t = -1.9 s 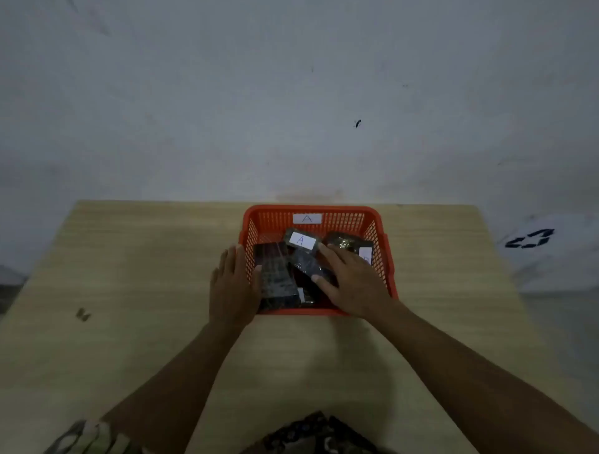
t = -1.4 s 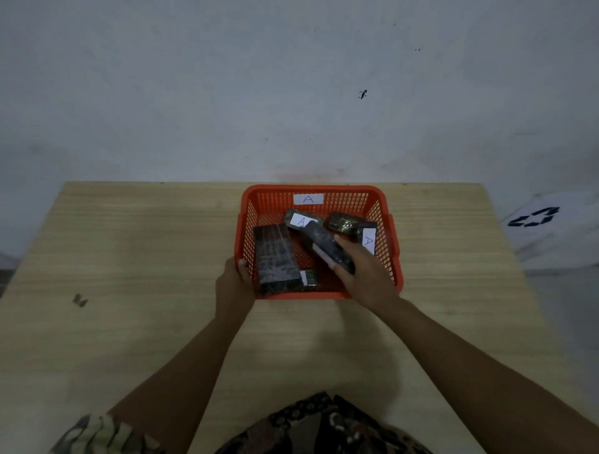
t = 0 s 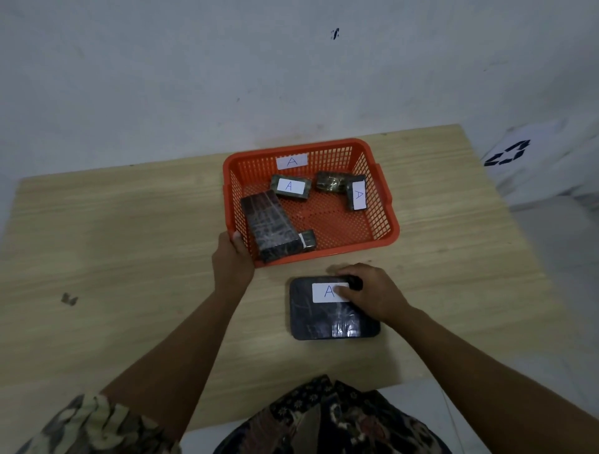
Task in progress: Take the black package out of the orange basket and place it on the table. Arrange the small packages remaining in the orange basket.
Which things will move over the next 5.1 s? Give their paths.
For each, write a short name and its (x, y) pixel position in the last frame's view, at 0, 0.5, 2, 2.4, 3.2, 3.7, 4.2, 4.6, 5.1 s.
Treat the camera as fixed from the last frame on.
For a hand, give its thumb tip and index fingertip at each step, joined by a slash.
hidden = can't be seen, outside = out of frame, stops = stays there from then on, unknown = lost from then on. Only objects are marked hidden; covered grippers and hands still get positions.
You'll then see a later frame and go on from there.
long black package: (271, 226) (271, 226) (412, 275) (416, 287) stops
small dark package with large label: (356, 194) (356, 194) (356, 194) (356, 194) (356, 194) (350, 205) (344, 217) (339, 227) (341, 232)
right hand: (336, 287)/(332, 270) (287, 265)/(271, 226) (440, 242)/(450, 235) (417, 244)/(436, 238) (379, 219)/(378, 208) (342, 195)/(349, 175) (353, 201)/(350, 182) (336, 243)/(324, 218) (337, 247)/(323, 220)

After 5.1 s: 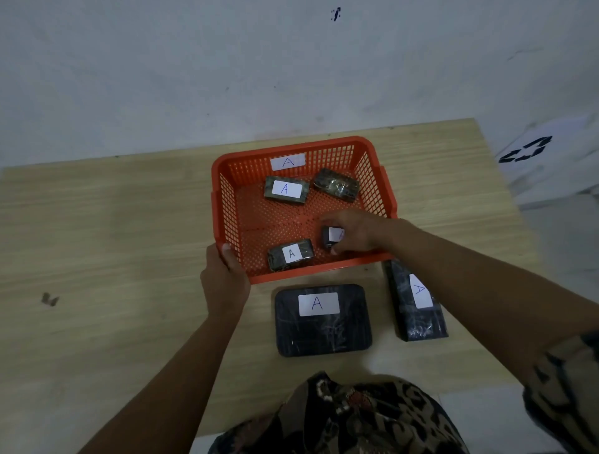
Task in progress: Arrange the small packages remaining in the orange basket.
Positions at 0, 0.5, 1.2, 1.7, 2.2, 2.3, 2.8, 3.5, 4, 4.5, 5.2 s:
small dark package with large label: (337, 237) (355, 250) (361, 244) stops
small dark package with small label: (291, 254) (291, 254) (290, 257) (306, 255) (322, 252) stops
small shiny olive package: (336, 184) (336, 184) (336, 184) (336, 184) (336, 184) (336, 184) (328, 175) (329, 172) (337, 181) (345, 224) (344, 226)
left hand: (225, 244)/(228, 252) (224, 245)/(227, 250) (224, 244)/(227, 250) (224, 245)/(228, 250) (224, 246)/(226, 251) (228, 243)/(221, 238) (282, 170)/(272, 148) (298, 146)/(280, 152) (297, 145)/(281, 153) (297, 146)/(281, 153) (268, 151)/(254, 160)
right hand: (331, 254)/(318, 223) (332, 247)/(343, 245) (274, 261)/(271, 245) (297, 258)/(287, 243) (312, 252)/(300, 243) (305, 242)/(299, 235) (327, 186)/(329, 169) (323, 180)/(325, 156) (331, 174)/(330, 159) (335, 220)/(324, 214) (290, 182)/(296, 183)

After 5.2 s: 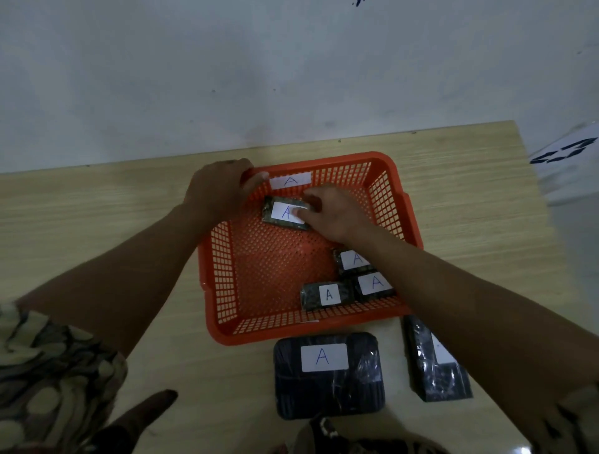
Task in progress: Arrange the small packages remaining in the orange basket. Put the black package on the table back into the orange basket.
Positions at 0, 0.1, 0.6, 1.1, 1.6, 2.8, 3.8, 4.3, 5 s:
wide flat black package: (328, 375) (328, 375) (328, 375) (328, 375) (328, 375) (349, 391) (325, 210) (333, 212) (330, 212)
long black package: (435, 354) (435, 354) (435, 354) (435, 354) (435, 354) (435, 354) (435, 354) (435, 354) (442, 344)
small olive labelled package: (288, 213) (287, 213) (299, 257) (306, 272) stops
orange plastic basket: (309, 247) (309, 247) (310, 249) (309, 248) (311, 253) (320, 254) (319, 250) (319, 250) (319, 257)
left hand: (266, 173)/(249, 179) (262, 173)/(245, 182) (265, 174)/(247, 180) (263, 173)/(246, 181) (289, 191)/(276, 176) (355, 414)/(318, 385) (331, 211)/(297, 206) (333, 213)/(301, 203) (406, 339)/(372, 306)
right hand: (293, 209)/(299, 207) (287, 217)/(294, 207) (309, 256)/(295, 246) (315, 264)/(303, 259) (342, 244)/(335, 231) (417, 250)/(402, 251) (417, 245)/(400, 244) (418, 243)/(397, 250) (438, 304)/(444, 289)

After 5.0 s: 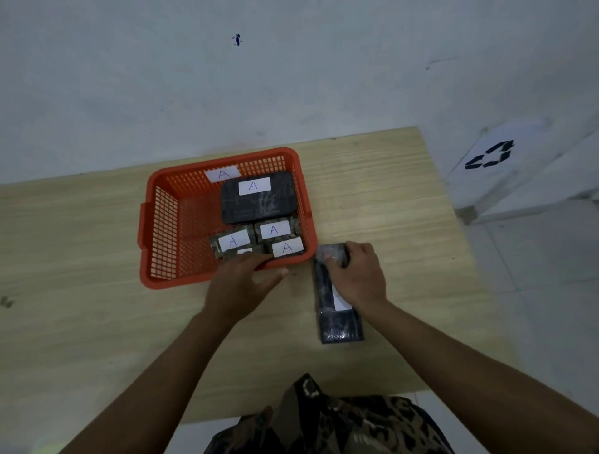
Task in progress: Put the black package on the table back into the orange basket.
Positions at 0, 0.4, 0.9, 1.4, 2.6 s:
long black package: (337, 293) (331, 298) (334, 259) (220, 210) (182, 228)
left hand: (286, 274)/(271, 257) (265, 269)/(255, 266) (208, 233)/(203, 231) (149, 207)/(140, 200) (139, 205)/(151, 216)
right hand: (327, 256)/(341, 250) (319, 290)/(347, 286) (321, 244)/(358, 241) (216, 194)/(248, 187) (189, 219)/(194, 209)

